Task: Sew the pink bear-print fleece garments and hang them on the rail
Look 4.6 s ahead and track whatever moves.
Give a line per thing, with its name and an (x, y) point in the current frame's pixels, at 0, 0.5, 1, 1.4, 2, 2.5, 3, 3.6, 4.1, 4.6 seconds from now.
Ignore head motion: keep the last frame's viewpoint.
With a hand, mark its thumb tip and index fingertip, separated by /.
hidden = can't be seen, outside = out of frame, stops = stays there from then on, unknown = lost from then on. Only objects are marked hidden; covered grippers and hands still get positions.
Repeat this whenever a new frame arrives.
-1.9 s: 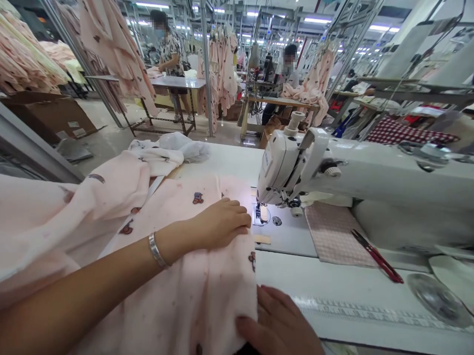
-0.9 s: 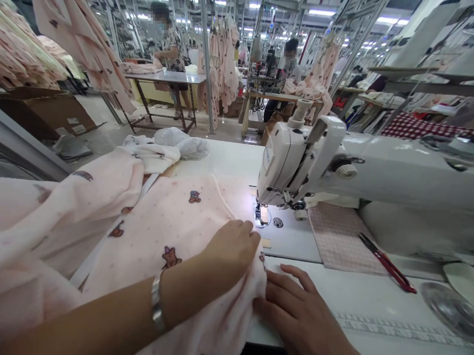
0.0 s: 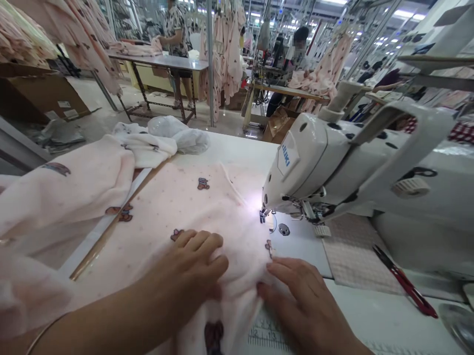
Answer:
pink bear-print fleece garment: (163, 227) (158, 237) (162, 219) (152, 222) (113, 221) (113, 236) (135, 232) (145, 231) (142, 212) (141, 201)
left hand: (220, 271)/(217, 268) (261, 274)/(266, 266) (256, 232)/(255, 231) (251, 241)/(252, 221) (148, 269)/(171, 230) (213, 245)/(217, 236) (231, 256)/(229, 262) (250, 277)/(261, 264) (254, 247)/(263, 231) (231, 235)/(238, 222)
right hand: (276, 292)/(262, 288) (278, 309)/(261, 302) (269, 255)/(257, 251) (225, 273)/(208, 253) (207, 281)/(195, 257) (260, 278)/(251, 279) (273, 243)/(278, 251) (285, 232)/(286, 239) (279, 214)/(283, 212) (284, 224)/(289, 227)

